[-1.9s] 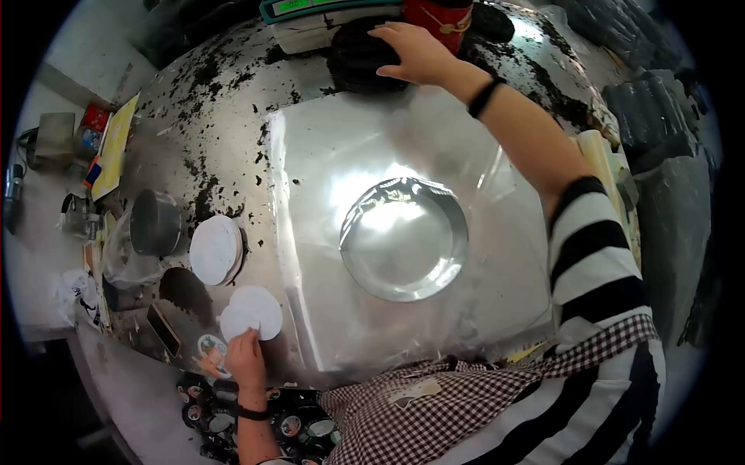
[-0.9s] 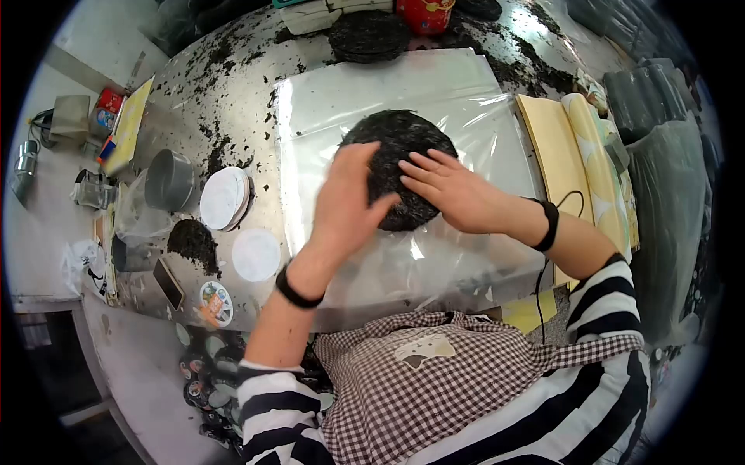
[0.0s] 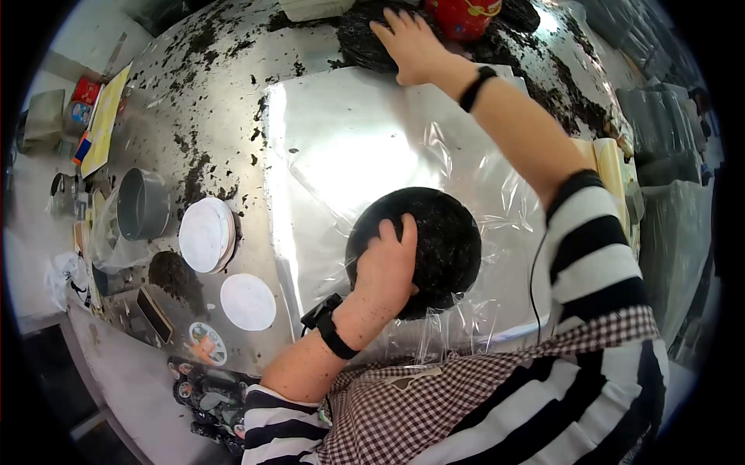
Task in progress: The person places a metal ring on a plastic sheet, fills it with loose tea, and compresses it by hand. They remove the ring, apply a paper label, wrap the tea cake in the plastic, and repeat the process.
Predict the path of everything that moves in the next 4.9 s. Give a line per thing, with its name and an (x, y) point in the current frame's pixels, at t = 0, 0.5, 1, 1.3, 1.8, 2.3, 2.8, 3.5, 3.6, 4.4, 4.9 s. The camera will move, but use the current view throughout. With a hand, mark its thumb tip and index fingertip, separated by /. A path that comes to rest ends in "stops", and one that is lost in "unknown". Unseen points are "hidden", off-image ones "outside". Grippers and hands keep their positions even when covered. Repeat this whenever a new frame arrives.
dark clump of tea: (375, 40) (400, 187) (432, 277) hidden hidden hidden hidden hidden hidden hidden hidden
clear plastic sheet: (413, 238) (413, 238) (413, 238) (413, 238) (413, 238) (423, 241) (418, 219) (411, 217) (415, 218) (413, 244) (416, 242)
left hand: (407, 289)/(403, 219) (354, 217)/(353, 194) (418, 286)/(406, 220) (414, 265)/(410, 222) (449, 273)/(464, 234) (462, 268)/(454, 221) (457, 258)/(439, 212) (414, 252)/(341, 192) (410, 244)/(368, 192) (435, 274)/(437, 213) (457, 274)/(445, 203)
right hand: (402, 70)/(376, 25) (486, 190)/(457, 147) (449, 272)/(434, 237) (427, 253)/(421, 226) (534, 244)/(551, 219) (474, 307)/(514, 245) (502, 282)/(537, 220) (411, 256)/(414, 241) (422, 270)/(421, 248) (425, 265)/(425, 245) (428, 246)/(423, 221)

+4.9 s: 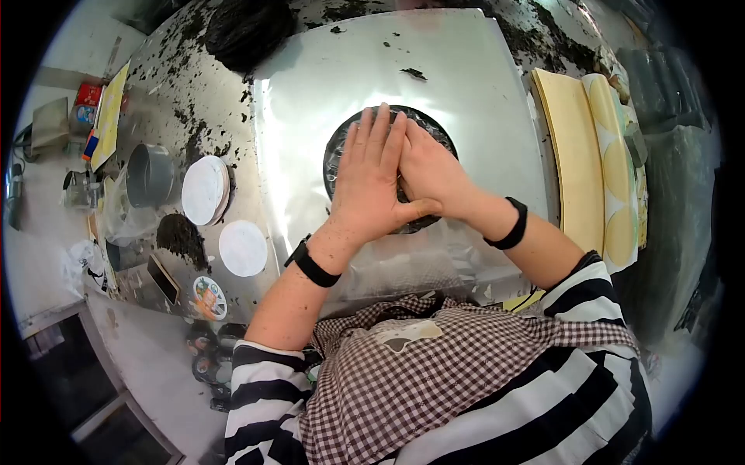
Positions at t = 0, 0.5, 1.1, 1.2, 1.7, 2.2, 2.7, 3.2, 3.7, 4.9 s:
metal ring mold: (391, 171) (391, 171) (391, 171) (391, 171) (391, 171) (391, 171) (391, 171) (326, 223) (501, 182) (504, 211)
dark round tea cake: (391, 170) (391, 170) (391, 170) (391, 170) (391, 170) (391, 170) (391, 170) (391, 170) (353, 209) hidden
clear plastic sheet: (391, 170) (388, 168) (388, 168) (388, 168) (388, 168) (388, 168) (388, 168) (388, 168) (352, 207) hidden
round green and white label: hidden (632, 226) (621, 235) (623, 236) (705, 208) (391, 175) (390, 174) (376, 206) (354, 222) hidden
yellow label backing sheet: (611, 163) (600, 160) (575, 173) stops
left hand: (427, 190)/(401, 116) (414, 169)/(423, 128) (407, 166)/(423, 127) (408, 168)/(422, 128) (406, 169)/(392, 115) (417, 175)/(418, 141) (382, 185)/(361, 128) (406, 227)/(414, 195) (400, 240)/(392, 190) (325, 236)/(319, 231)
right hand: (398, 169)/(390, 144) (596, 228)/(600, 211) (607, 238)/(613, 232) (611, 239)/(613, 235) (687, 237)/(685, 219) (415, 206)/(411, 135) (369, 181)/(354, 144) (398, 244)/(357, 221) (554, 197)/(551, 149) (521, 293)/(537, 284)

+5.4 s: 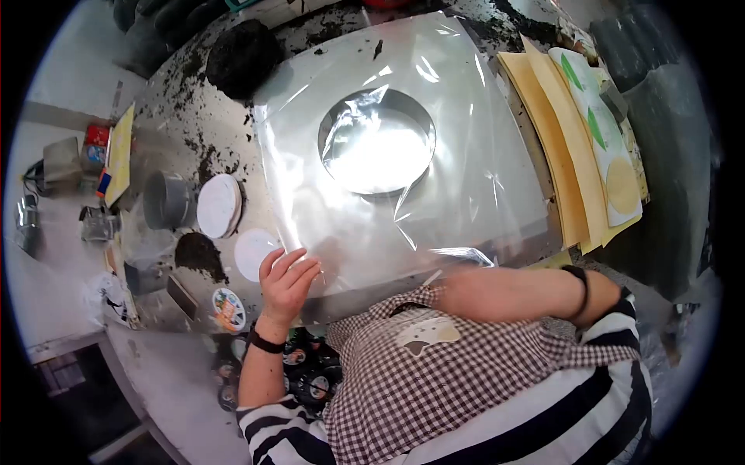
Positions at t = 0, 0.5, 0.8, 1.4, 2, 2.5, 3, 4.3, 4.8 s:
white paper disc: (256, 255) (256, 255) (256, 259) (220, 216) hidden hidden hidden hidden hidden
dark round tea cake: (242, 55) (242, 55) (242, 55) (225, 52) (365, 136) (391, 157) (394, 158) (388, 164) (388, 160)
dark clump of tea: hidden (241, 70) (241, 70) (241, 70) (241, 70) (241, 70) (241, 63) (249, 64) (353, 128)
left hand: (312, 270)/(316, 266) (276, 281)/(264, 266) (268, 284)/(260, 273) (243, 244)/(237, 242) (368, 171)/(344, 133) (393, 185)/(372, 135) (383, 168)/(372, 139) (412, 178)/(390, 133) (300, 185)/(280, 177)
right hand: (450, 297)/(441, 291) (546, 139)/(536, 120) (275, 36)/(254, 30) (251, 36)/(230, 31) (424, 160)/(394, 145) (405, 160)/(370, 131) (259, 58)/(243, 53) (259, 73)/(247, 65) (422, 149)/(375, 118)

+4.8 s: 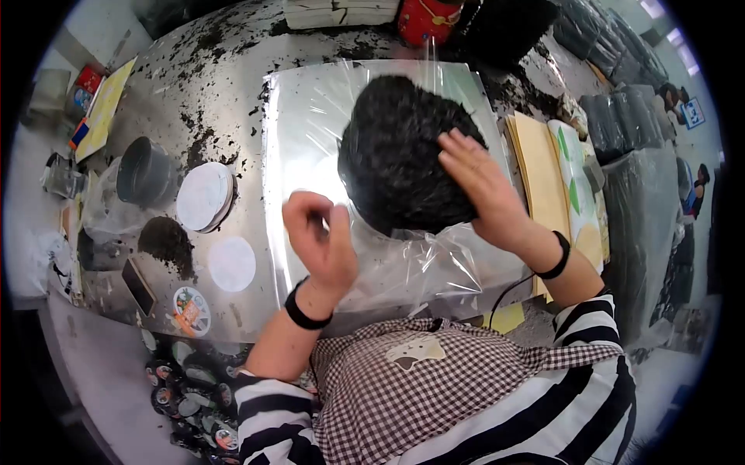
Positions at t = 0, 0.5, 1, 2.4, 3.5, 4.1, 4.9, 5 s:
dark clump of tea: (410, 157) (407, 186) hidden hidden hidden hidden hidden hidden
round green and white label: hidden hidden hidden (592, 194) (592, 194) (582, 192) (438, 186) (437, 187)
left hand: (343, 198)/(325, 184) (405, 217)/(393, 152) (426, 200)/(438, 154) (365, 176)/(380, 152) (433, 194)/(438, 153) (435, 203)/(440, 163) (429, 204)/(427, 169) (432, 205)/(431, 167)
right hand: (459, 192)/(437, 155) (421, 198)/(403, 168) (463, 173)/(469, 163) (455, 179)/(460, 143) (509, 208)/(505, 188) (594, 192)/(593, 192) (445, 218)/(436, 170) (414, 205)/(416, 151)

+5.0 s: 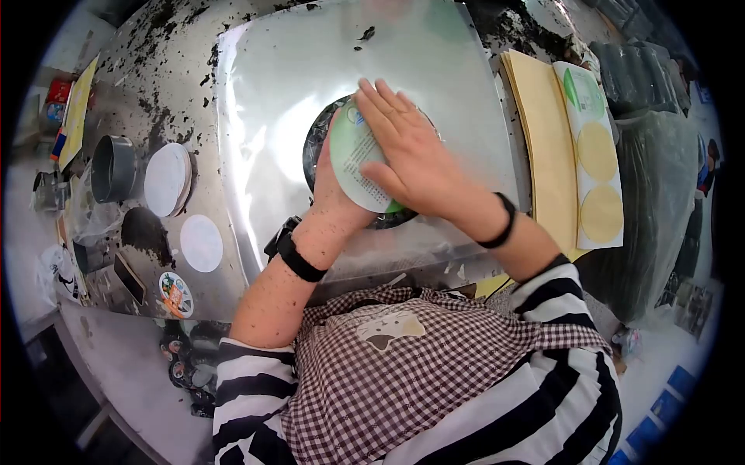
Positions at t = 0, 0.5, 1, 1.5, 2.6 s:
metal ring mold: (371, 163) (371, 163) (371, 163) (472, 228) (502, 189)
round green and white label: (380, 153) (355, 130) (373, 159) (361, 208) hidden
left hand: (397, 166)/(392, 119) (357, 169)/(335, 113) (412, 193)/(411, 129) (426, 350)/(456, 333) (306, 174)/(299, 177)
right hand: (365, 172)/(364, 103) (357, 177)/(342, 112) (408, 137)/(388, 101) (544, 226)/(546, 168) (509, 280)/(531, 264)

